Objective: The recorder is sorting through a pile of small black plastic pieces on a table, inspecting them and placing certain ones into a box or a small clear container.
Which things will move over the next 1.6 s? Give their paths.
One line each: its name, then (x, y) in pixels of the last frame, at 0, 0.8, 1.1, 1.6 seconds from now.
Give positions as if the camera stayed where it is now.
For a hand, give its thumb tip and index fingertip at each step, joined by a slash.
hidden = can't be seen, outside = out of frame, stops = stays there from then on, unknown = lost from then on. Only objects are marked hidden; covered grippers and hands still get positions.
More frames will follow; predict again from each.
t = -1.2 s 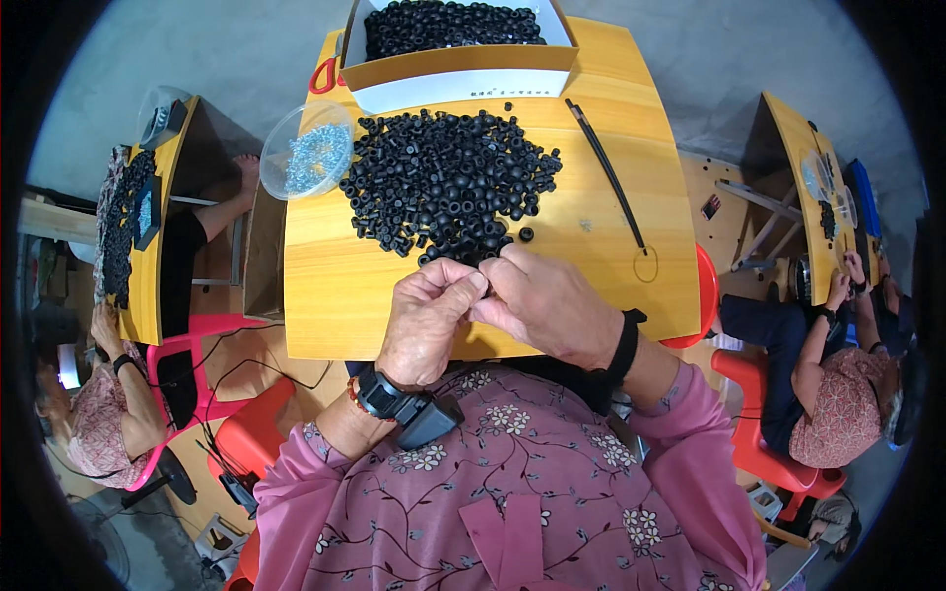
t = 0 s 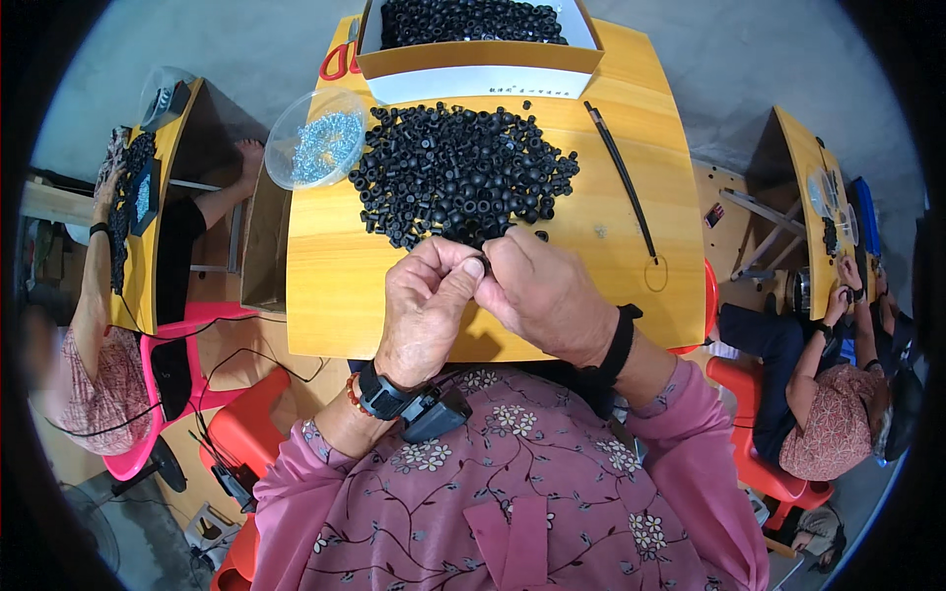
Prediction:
small black plastic cap: (483, 264) (484, 286) (483, 308) (454, 301)
left hand: (473, 265)/(478, 268) (470, 282)/(478, 284) (474, 306)/(479, 316) (440, 301)/(448, 306)
right hand: (485, 281)/(501, 268) (478, 301)/(498, 289) (476, 329)/(499, 315) (480, 349)/(490, 308)

